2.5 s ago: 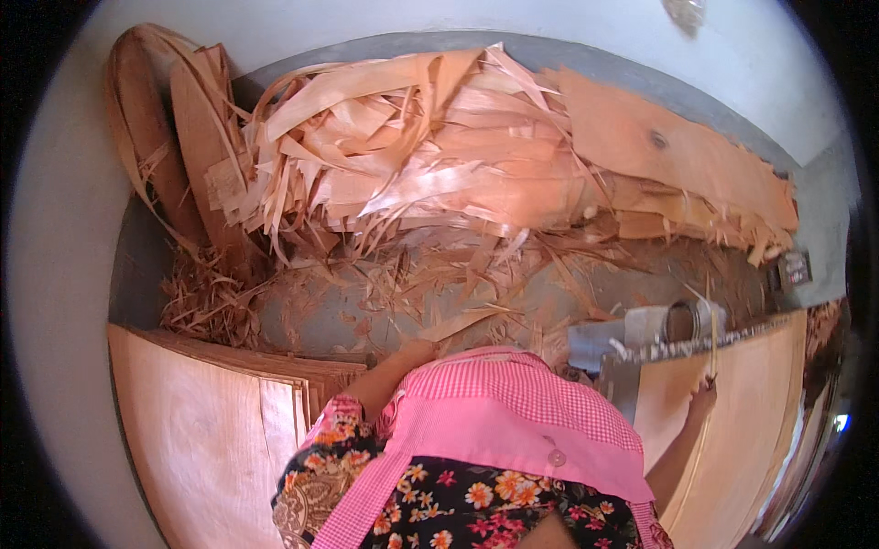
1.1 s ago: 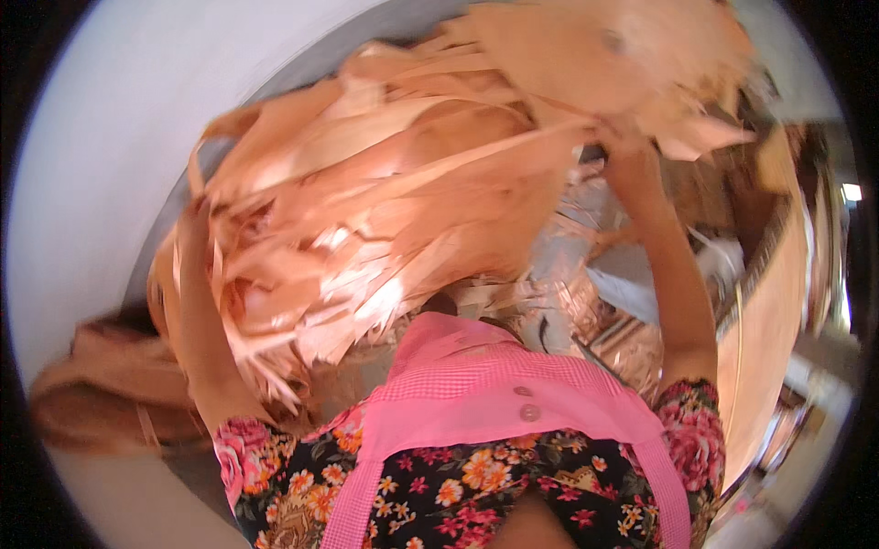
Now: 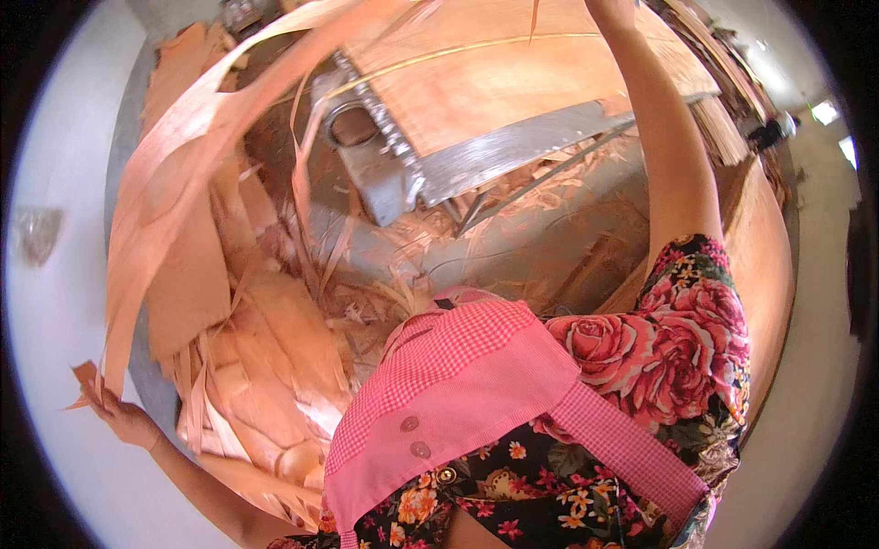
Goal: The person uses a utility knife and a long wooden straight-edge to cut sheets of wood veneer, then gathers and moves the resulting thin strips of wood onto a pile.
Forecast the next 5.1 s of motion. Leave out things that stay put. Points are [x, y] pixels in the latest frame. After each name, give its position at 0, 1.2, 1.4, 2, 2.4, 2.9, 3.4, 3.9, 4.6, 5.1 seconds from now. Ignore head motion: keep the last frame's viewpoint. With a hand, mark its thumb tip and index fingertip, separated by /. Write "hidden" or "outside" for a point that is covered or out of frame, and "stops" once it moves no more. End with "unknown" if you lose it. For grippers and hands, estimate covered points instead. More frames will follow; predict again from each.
black utility knife: hidden [583, 146] [536, 143] [546, 170] [561, 161] [537, 140] [522, 164] [527, 180] [346, 304] [216, 307]
ragged veneer strip with a knot hole: [206, 117] [528, 188] [504, 179] [527, 174] [512, 181] [508, 184] [565, 142] [341, 233] [255, 527] [213, 440]
left hand: [103, 388]/[89, 375] [436, 211]/[431, 204] [459, 189]/[452, 169] [455, 195]/[455, 170] [395, 205]/[390, 199] [392, 205]/[389, 206] [492, 191]/[482, 180] [326, 244]/[313, 242] outside [258, 469]/[244, 478]
right hand: outside [587, 150]/[582, 149] [542, 141]/[541, 141] [548, 168]/[541, 147] [568, 163]/[558, 142] [543, 141]/[537, 131] [539, 160]/[529, 152] [513, 190]/[507, 190] [343, 313]/[338, 312] [212, 318]/[213, 318]

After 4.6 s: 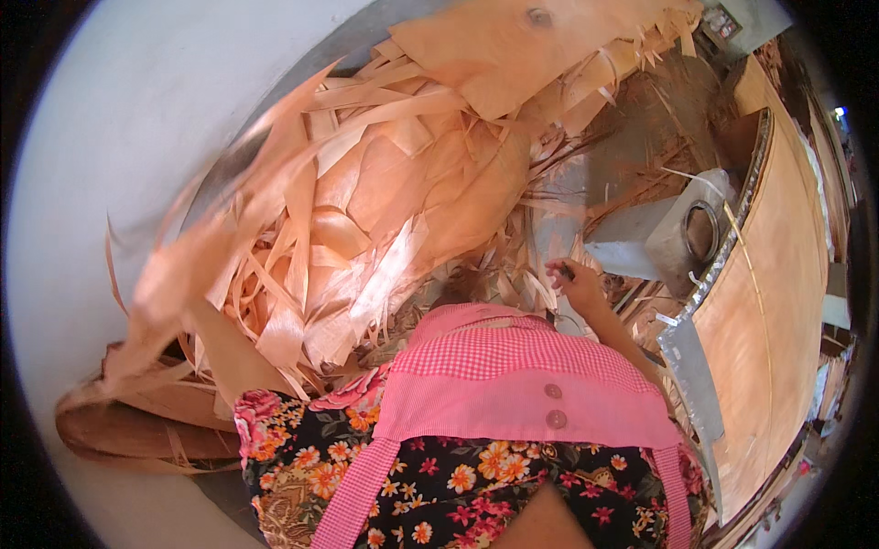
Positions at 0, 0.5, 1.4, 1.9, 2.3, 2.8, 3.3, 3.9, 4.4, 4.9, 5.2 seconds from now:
black utility knife: [566, 272] [467, 100] [468, 69] [448, 94] [359, 80] [375, 75] [357, 51] [323, 150] [340, 56] [299, 24] [187, 185]
ragged veneer strip with a knot hole: [213, 240] [301, 151] [280, 174] hidden hidden hidden hidden hidden hidden hidden hidden
wide reddish veneer strip: hidden hidden hidden hidden hidden [316, 123] [303, 131] [294, 137] [297, 129] [271, 84] [194, 227]
left hand: [190, 263]/[177, 261] [291, 217]/[270, 205] [373, 158]/[373, 150] [398, 166]/[401, 147] [388, 205]/[382, 177] [348, 235]/[352, 232] [345, 233]/[336, 211] [304, 308]/[306, 323] [298, 293]/[298, 299] [274, 228]/[258, 208] [135, 325]/[119, 310]
right hand: [556, 273]/[552, 264] [452, 99]/[450, 100] [467, 43]/[461, 41] [424, 86]/[425, 90] [348, 96]/[349, 95] [357, 84]/[354, 74] [348, 64]/[341, 60] [327, 154]/[330, 150] [315, 57]/[318, 55] [258, 29]/[263, 25] [132, 222]/[136, 205]

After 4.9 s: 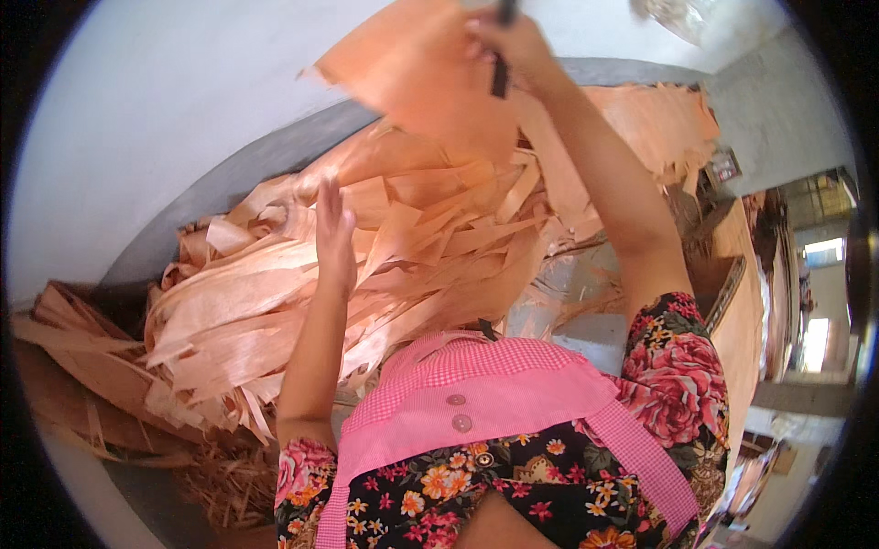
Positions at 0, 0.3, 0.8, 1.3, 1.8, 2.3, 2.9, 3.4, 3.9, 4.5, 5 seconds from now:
black utility knife: [503, 48] [529, 105] [670, 236] [701, 279] [672, 361] [751, 190] [655, 245] [613, 135] [583, 152] [587, 178] [593, 177]
wide reddish veneer strip: [426, 75] [346, 147] outside [682, 176] [657, 238] [637, 111] [581, 129] [503, 60] [499, 95] [497, 101] [513, 103]
left hand: [350, 211]/[328, 184] [201, 203]/[179, 168] [517, 97]/[508, 69] [571, 159]/[589, 179] [579, 175]/[582, 178] [558, 90]/[559, 93] [506, 109]/[500, 99] [430, 51]/[439, 52] [462, 65]/[458, 65] [463, 71]/[459, 64] [531, 150]/[551, 141]
right hand: [472, 25]/[468, 24] [478, 67]/[451, 57] [721, 48]/[720, 44] [707, 270]/[711, 249] [681, 341]/[689, 344] [738, 186]/[741, 180] [641, 236]/[651, 240] [605, 136]/[608, 132] [579, 149]/[585, 154] [576, 175]/[588, 180] [589, 178]/[600, 180]

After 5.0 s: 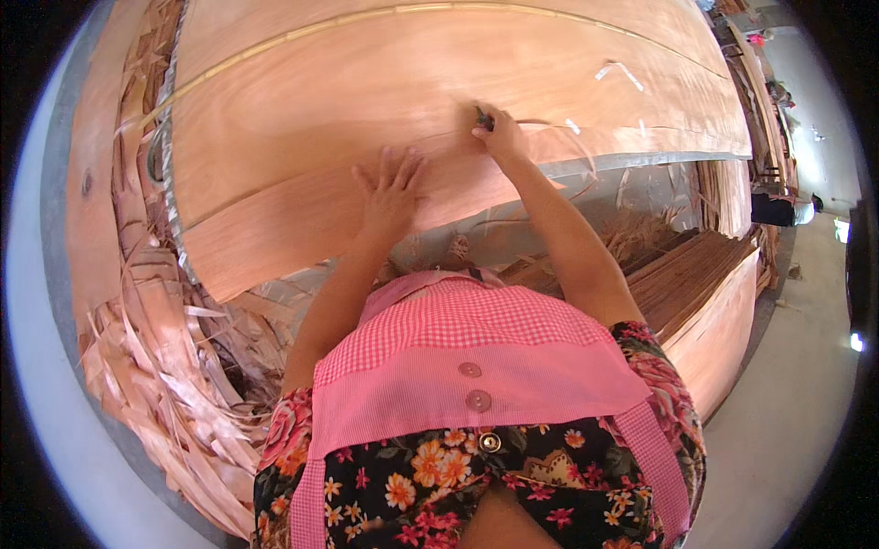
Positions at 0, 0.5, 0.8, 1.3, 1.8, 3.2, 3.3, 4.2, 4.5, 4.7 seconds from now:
black utility knife: [485, 119] [536, 143] [508, 130] [538, 143] [541, 131] [530, 149] [528, 149] [614, 82] [608, 65] [609, 66]
wide reddish veneer strip: [350, 206] [407, 194] [428, 190] [420, 193] [417, 192] [438, 186] [440, 186] [452, 184] [465, 177] [463, 179]
left hand: [424, 196]/[424, 160] [468, 172]/[462, 140] unknown
right hand: [486, 127]/[493, 114] [540, 152]/[539, 134] [523, 147]/[509, 123] [551, 148]/[533, 134] [552, 130]/[531, 129] [539, 161]/[532, 139] [537, 162]/[530, 139] [612, 85]/[613, 82] [608, 71]/[615, 70] [609, 74]/[616, 75]

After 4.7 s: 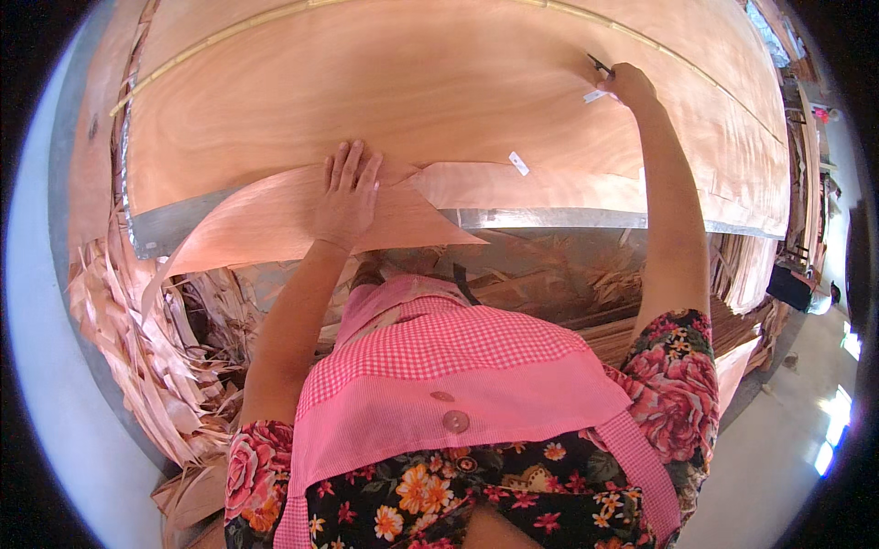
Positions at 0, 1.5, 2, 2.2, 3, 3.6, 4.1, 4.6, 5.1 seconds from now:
black utility knife: [603, 69] [492, 283] [471, 203] [460, 165] [475, 214] [456, 219] [362, 256] [254, 269] [252, 277]
wide reddish veneer strip: [295, 215] [307, 197] [295, 195] [286, 198] [284, 198] [294, 212] [263, 218] [239, 221] [254, 215]
white paper tape strip: [597, 95] [465, 295] [443, 195] [429, 211] [469, 220] [448, 180] [350, 218] [231, 246] [229, 259]
left hand: [374, 183]/[374, 155] [411, 189]/[429, 160] [414, 178]/[428, 147] [412, 177]/[430, 146] [406, 210]/[428, 194] [300, 238]/[326, 210] [229, 222]/[238, 197] [184, 239]/[183, 218] [172, 225]/[160, 206]
right hand: [600, 81]/[613, 84] [466, 283]/[465, 283] [444, 201]/[442, 212] [438, 162]/[430, 175] [477, 234]/[482, 231] [453, 192]/[443, 189] [357, 229]/[357, 225] [238, 253]/[246, 247] [234, 265]/[243, 262]

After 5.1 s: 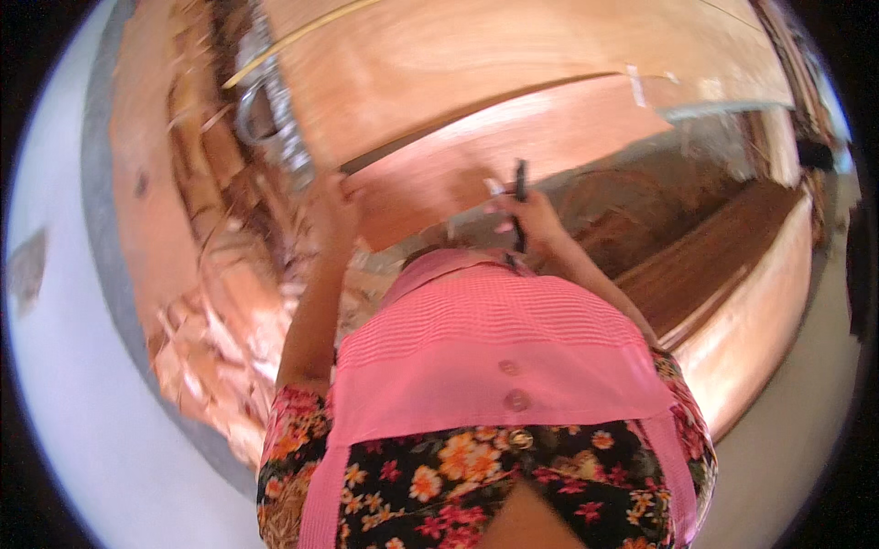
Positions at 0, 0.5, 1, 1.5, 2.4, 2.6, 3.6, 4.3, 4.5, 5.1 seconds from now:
black utility knife: [521, 203] [503, 188] [407, 65] [395, 141] [440, 115] [461, 109] [619, 85] [656, 29] [501, 41] [431, 52]
wide reddish veneer strip: [494, 148] [475, 149] [480, 147] [475, 147] [488, 142] [500, 140] [518, 138] [505, 140] [501, 132] [494, 129]
white paper tape strip: [494, 188] [471, 170] [411, 80] [438, 65] [438, 65] [438, 65] [438, 65] [438, 65] [438, 65] [429, 59]
left hand: [361, 195]/[339, 175] [348, 174]/[315, 156] [345, 178]/[319, 159] [362, 193]/[354, 172] [375, 172]/[344, 160] [426, 137]/[398, 117] [415, 142]/[393, 119] [426, 135]/[386, 118] [440, 126]/[410, 106] [452, 118]/[423, 100]
right hand: [498, 195]/[496, 197] [480, 180]/[478, 178] [417, 72]/[424, 65] [409, 146]/[398, 134] [453, 115]/[435, 103] [475, 111]/[462, 103] [638, 89]/[619, 74] [631, 12]/[630, 17] [507, 44]/[500, 40] [444, 58]/[444, 44]

